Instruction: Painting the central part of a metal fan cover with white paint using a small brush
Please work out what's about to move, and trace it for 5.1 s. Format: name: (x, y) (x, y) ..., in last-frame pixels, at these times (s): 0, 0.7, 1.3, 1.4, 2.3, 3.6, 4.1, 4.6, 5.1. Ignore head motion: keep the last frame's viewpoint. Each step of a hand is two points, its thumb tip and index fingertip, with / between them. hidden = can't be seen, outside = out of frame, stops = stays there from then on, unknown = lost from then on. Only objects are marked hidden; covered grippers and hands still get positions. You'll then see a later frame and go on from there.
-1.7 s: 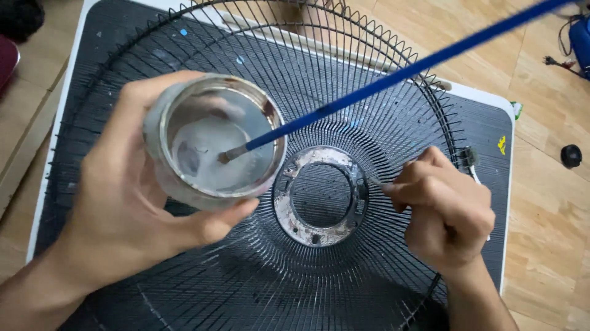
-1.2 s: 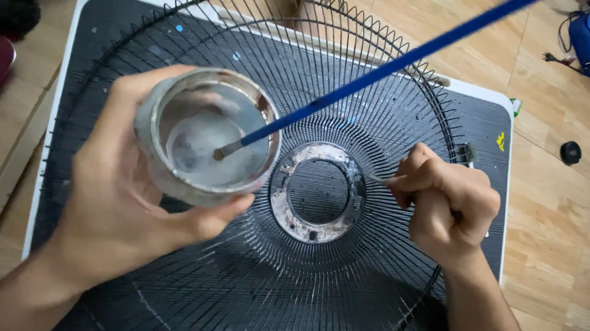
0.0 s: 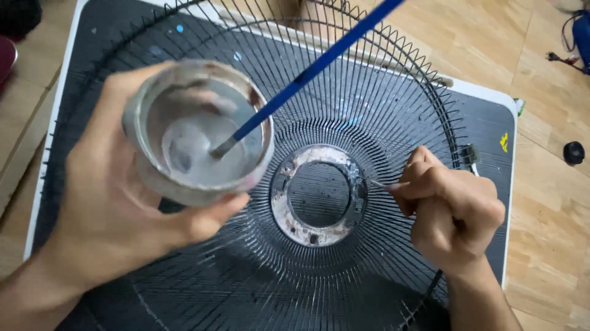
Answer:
glass jar: (198, 132) (205, 127) (194, 126) (196, 126) (194, 130) (188, 129) (192, 127) (183, 124) (190, 131)
blue-handled paintbrush: (309, 74) (286, 69) (270, 70) (270, 70) (260, 76) (228, 76) (231, 79) (222, 74) (227, 80)
thin metal scraping tool: (406, 191) (424, 174) (419, 176) (422, 174) (422, 189) (426, 183) stops
left hand: (239, 212)/(196, 73) (237, 211)/(197, 72) (236, 208)/(192, 71) (236, 209)/(193, 73) (237, 209)/(188, 71) (238, 207)/(189, 72) (233, 209)/(184, 78) stops
right hand: (420, 188)/(398, 201) (437, 163)/(424, 150) (383, 180)/(414, 182) (386, 179)/(416, 182) (383, 187)/(412, 199) (388, 182)/(421, 198) (389, 178)/(418, 195) (388, 176)/(421, 195) (391, 178)/(424, 198)

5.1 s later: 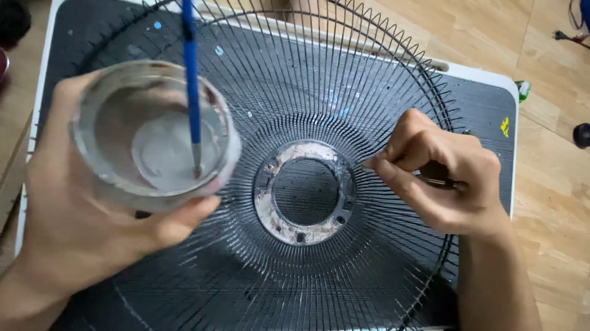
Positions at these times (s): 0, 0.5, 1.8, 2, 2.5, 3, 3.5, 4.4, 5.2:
glass jar: (156, 134) (160, 123) (155, 130) (153, 128) (163, 133) (163, 122) (156, 125) stops
blue-handled paintbrush: (192, 78) (209, 77) (193, 77) (192, 74) (210, 78) (217, 73) (200, 74) (191, 77) (194, 78)
thin metal scraping tool: (412, 176) (410, 176) (415, 181) (409, 180) (408, 181) (406, 181) (407, 187) (410, 196) (407, 203)
left hand: (211, 212)/(149, 79) (216, 212)/(155, 76) (214, 210)/(151, 73) (212, 209)/(150, 74) (215, 209)/(154, 69) (216, 204)/(155, 68) (215, 206)/(153, 70) (212, 207)/(148, 74) (211, 206)/(148, 75)
right hand: (378, 173)/(414, 193) (374, 172)/(408, 191) (375, 169)/(415, 190) (369, 173)/(407, 194) (372, 179)/(406, 200) (370, 181)/(406, 199) (370, 184)/(408, 203) (369, 190)/(408, 211) (370, 193)/(401, 215)

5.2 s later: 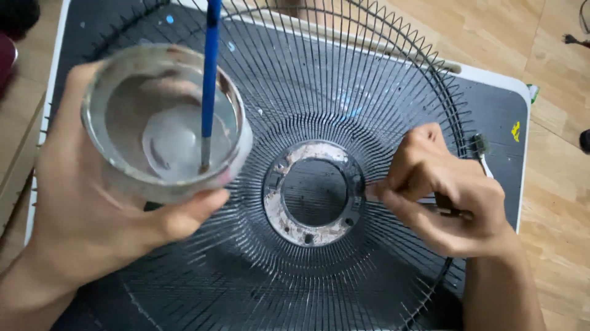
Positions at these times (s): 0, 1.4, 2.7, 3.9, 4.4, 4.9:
blue-handled paintbrush: (209, 74) (207, 76) (223, 78) (209, 78) (205, 79) (200, 81)
right hand: (379, 194)/(411, 216) (378, 196)/(407, 212) (383, 191)/(422, 212) stops

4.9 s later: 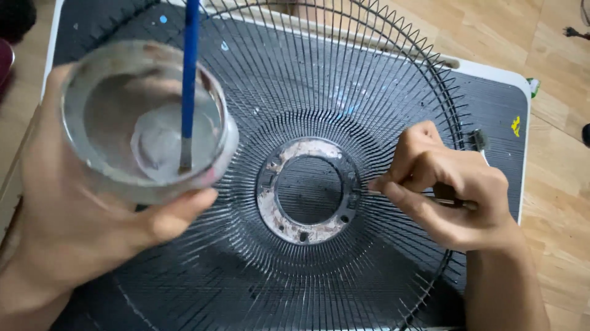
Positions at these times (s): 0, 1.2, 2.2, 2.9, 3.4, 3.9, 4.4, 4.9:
left hand: (210, 200)/(148, 69) (207, 201)/(141, 69) (210, 204)/(140, 70) (211, 205)/(141, 70) (212, 198)/(142, 73) (209, 199)/(138, 67) (205, 202)/(123, 61) (210, 201)/(134, 66)

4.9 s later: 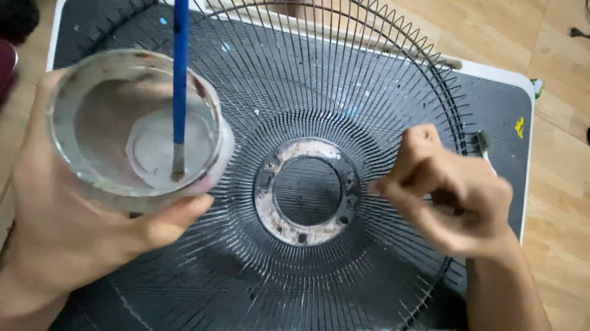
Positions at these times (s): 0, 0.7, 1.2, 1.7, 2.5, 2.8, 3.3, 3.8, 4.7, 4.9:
glass jar: (140, 130) (140, 127) (139, 121) (143, 119) (142, 125) (137, 124) (145, 114) (142, 135) (137, 113) (135, 117)
thin metal scraping tool: (421, 202) (412, 211) (410, 208) (411, 206) (413, 197) (411, 209) (413, 199) (413, 216) stops
left hand: (205, 205)/(127, 70) (206, 200)/(131, 66) (207, 201)/(116, 54) (208, 204)/(134, 78) (205, 201)/(122, 60) (207, 201)/(133, 70) (212, 206)/(138, 72) (200, 211)/(135, 75) (205, 192)/(105, 45) (204, 198)/(126, 64)

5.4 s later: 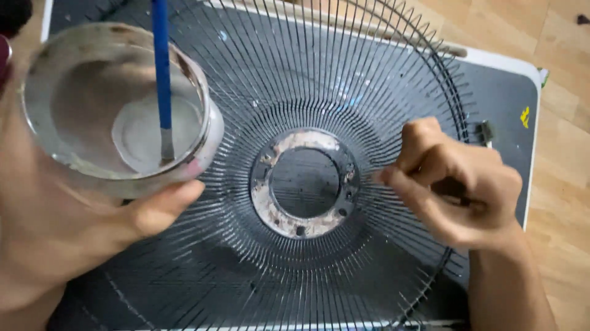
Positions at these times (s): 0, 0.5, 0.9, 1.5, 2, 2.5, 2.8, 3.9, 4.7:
glass jar: (122, 110) (123, 111) (113, 110) (118, 113) (121, 107) (128, 95) (118, 97) (136, 110) (121, 91)
blue-handled paintbrush: (163, 71) (167, 71) (156, 69) (161, 72) (164, 70) (174, 64) (162, 64) (177, 75) (170, 62)
thin metal scraping tool: (424, 192) (423, 199) (422, 199) (422, 191) (412, 195) (416, 178) (412, 187) (408, 183) (407, 179)
left hand: (195, 194)/(80, 24) (196, 192)/(94, 31) (190, 189)/(110, 40) (193, 195)/(103, 37) (193, 190)/(89, 19) (190, 187)/(111, 39) (189, 181)/(76, 18) (196, 196)/(104, 48) (197, 192)/(77, 26)
right hand: (383, 189)/(421, 214) (384, 182)/(425, 207) (380, 182)/(424, 209) (382, 185)/(426, 210) (369, 183)/(406, 207) (376, 167)/(414, 191) (369, 171)/(412, 197) (368, 170)/(406, 199) (367, 164)/(408, 195)

